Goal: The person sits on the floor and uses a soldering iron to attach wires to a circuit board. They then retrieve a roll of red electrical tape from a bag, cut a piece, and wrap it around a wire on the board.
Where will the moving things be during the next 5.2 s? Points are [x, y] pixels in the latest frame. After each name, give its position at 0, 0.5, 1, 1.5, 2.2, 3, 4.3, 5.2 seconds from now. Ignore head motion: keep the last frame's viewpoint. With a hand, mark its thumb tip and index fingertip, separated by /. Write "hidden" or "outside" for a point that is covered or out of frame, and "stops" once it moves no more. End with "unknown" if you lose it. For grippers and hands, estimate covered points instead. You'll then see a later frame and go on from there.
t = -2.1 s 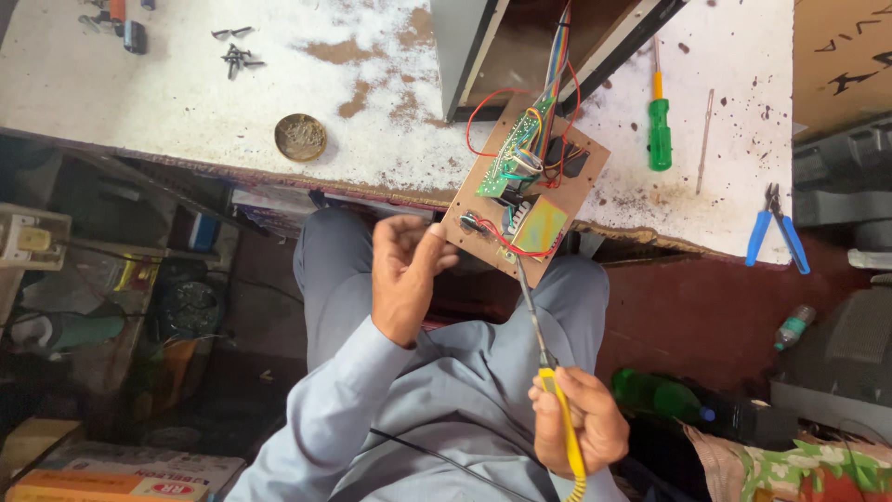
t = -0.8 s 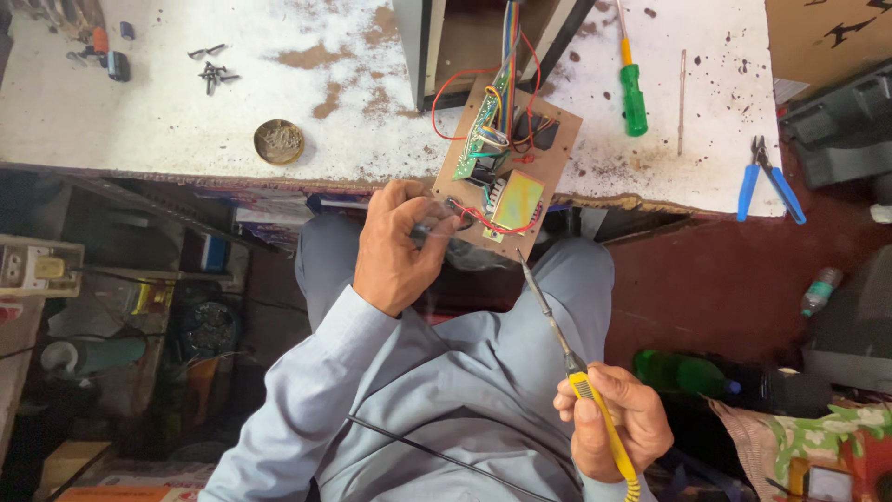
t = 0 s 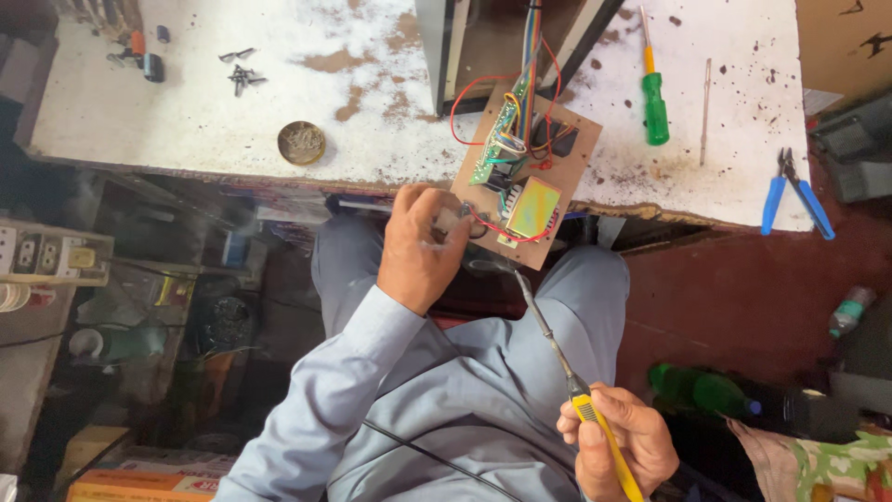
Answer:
yellow soldering iron: [583, 403] [530, 351] [519, 332] [521, 330] [566, 364] [658, 383] [677, 385] [682, 367]
right hand: [593, 423]/[604, 398] [533, 364]/[539, 346] [520, 347]/[526, 327] [526, 345]/[531, 326] [579, 381]/[580, 360] [681, 393]/[663, 380] [704, 381]/[660, 392] [712, 365]/[659, 379]

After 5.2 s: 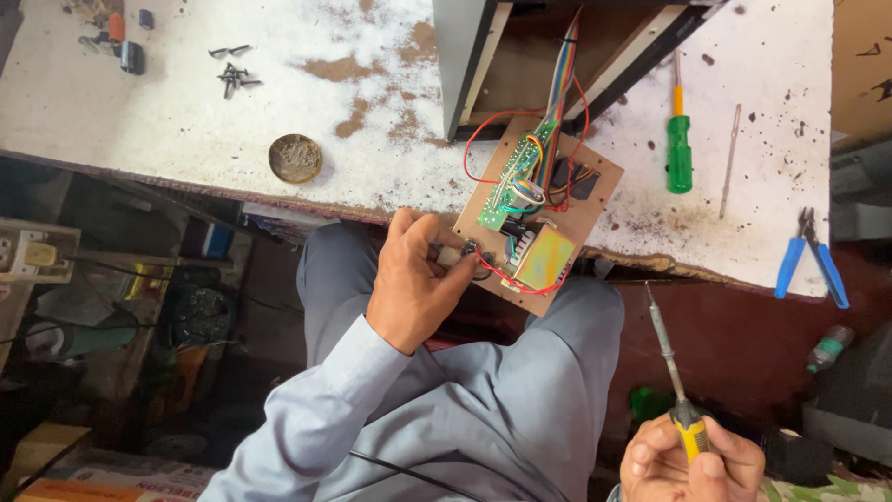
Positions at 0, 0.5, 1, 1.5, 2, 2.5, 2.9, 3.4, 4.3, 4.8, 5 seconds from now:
yellow soldering iron: [690, 430] [693, 424] [693, 422] [675, 426] [665, 436] [631, 417] [609, 433] [612, 431] [619, 453] [623, 462] [624, 464]
short black wire: [482, 272] [481, 271] [477, 269] [481, 270] [484, 270] [485, 268] [483, 274] [472, 279] [458, 288] [472, 257] [473, 257]
left hand: [473, 258]/[455, 247] [472, 257]/[456, 246] [450, 278]/[460, 255] [465, 282]/[475, 265] [465, 283]/[475, 261] [452, 282]/[479, 257] [471, 284]/[482, 261] [471, 285]/[485, 264] [472, 280]/[471, 265] [470, 264]/[449, 231] [467, 262]/[442, 226]
right hand: [721, 429]/[665, 441] [723, 420]/[669, 426] [717, 430]/[673, 429] [703, 434]/[652, 445] [690, 475]/[697, 438] outside/[606, 428] outside/[589, 434] [613, 501]/[588, 434] outside/[641, 440] outside/[642, 447] outside/[643, 449]

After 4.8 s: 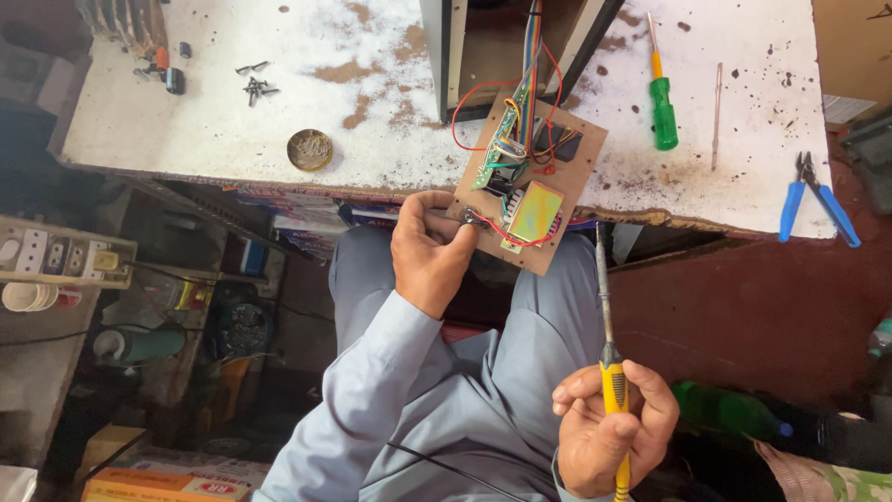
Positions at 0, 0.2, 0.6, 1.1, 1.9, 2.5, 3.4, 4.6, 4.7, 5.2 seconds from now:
yellow soldering iron: [613, 374] [614, 376] [598, 375] [549, 340] [542, 339] [539, 338] [534, 331] [607, 378] [645, 389] [662, 293]
right hand: [628, 429]/[632, 363] [632, 431]/[633, 364] [617, 428]/[618, 363] [558, 357]/[560, 335] [548, 355]/[551, 332] [547, 355]/[549, 334] [540, 347]/[542, 325] [619, 402]/[623, 376] [663, 406]/[667, 376] [606, 308]/[647, 292]

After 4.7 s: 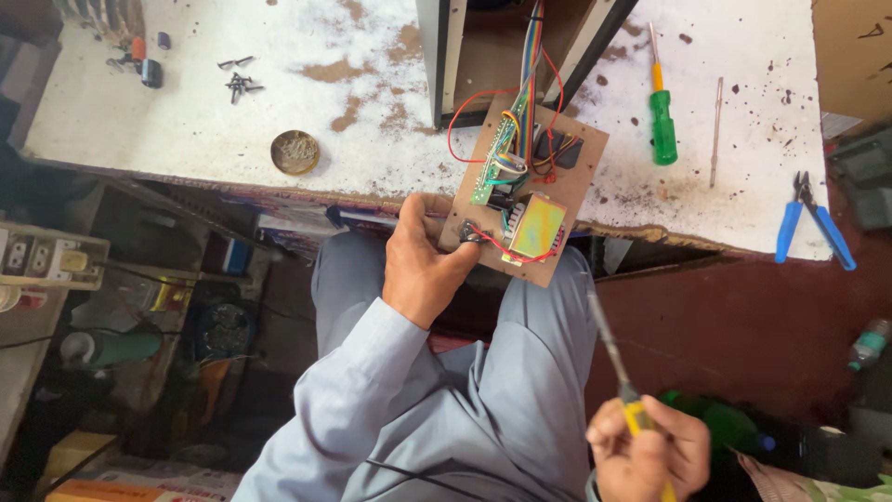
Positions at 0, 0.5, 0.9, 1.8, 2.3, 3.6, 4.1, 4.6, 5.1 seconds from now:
yellow soldering iron: [636, 413] [649, 310] [564, 239] [528, 237] [526, 260] [54, 261] [41, 84] outside outside
left hand: [471, 240]/[445, 212] [468, 243]/[446, 215] [474, 241]/[444, 217] [462, 241]/[443, 213] [467, 242]/[447, 222] [209, 293]/[221, 276] [76, 117]/[61, 109] [363, 264]/[351, 236] [445, 253]/[450, 241]
right hand: [653, 430]/[659, 399] [599, 329]/[640, 314] [481, 242]/[583, 235] [472, 237]/[559, 226] [482, 250]/[564, 238] [237, 344]/[226, 269] [420, 320]/[422, 307] [463, 282]/[470, 272] [488, 289]/[496, 270]

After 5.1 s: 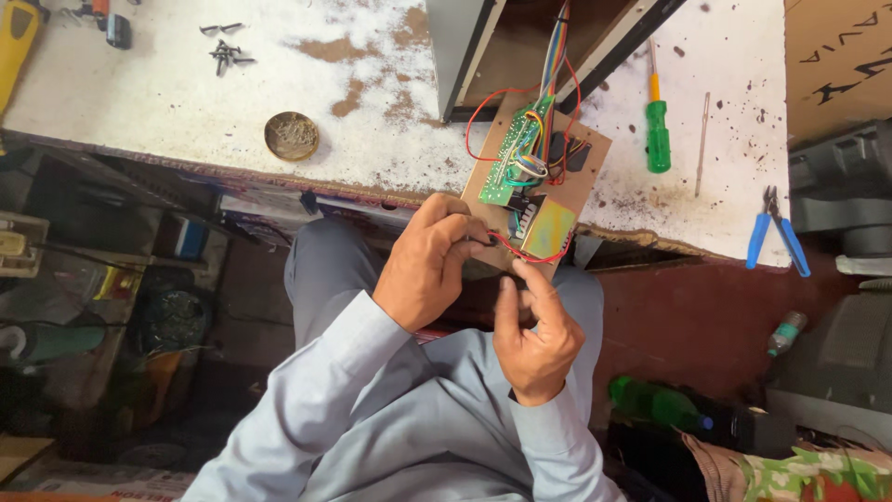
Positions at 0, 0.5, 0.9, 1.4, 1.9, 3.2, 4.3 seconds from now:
left hand: [473, 246]/[481, 234] [466, 263]/[475, 247] [474, 253]/[477, 228] [480, 253]/[493, 237] [493, 259]/[493, 234] [365, 275]/[370, 261] outside
right hand: [509, 282]/[519, 265] [499, 254]/[506, 232] [504, 242]/[505, 232] [521, 262]/[526, 245] [414, 297]/[418, 278] [402, 319]/[399, 297] outside

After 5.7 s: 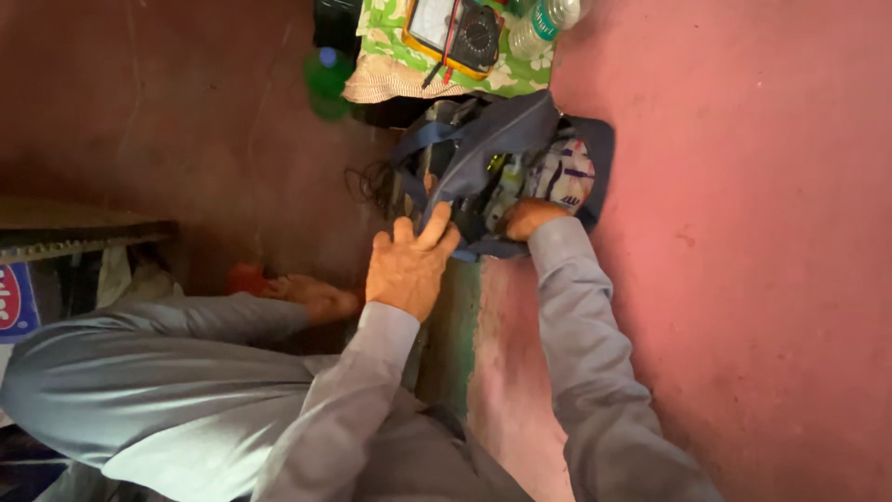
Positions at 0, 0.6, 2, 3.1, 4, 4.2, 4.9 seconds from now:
dark blue bag: [502, 174] [502, 188] [502, 166] [416, 193] stops
left hand: [431, 259]/[451, 226] [430, 265]/[446, 237] [435, 271]/[448, 241] outside outside outside outside
right hand: [511, 235]/[518, 203] [462, 247]/[473, 209] [479, 209]/[482, 202] outside outside outside outside

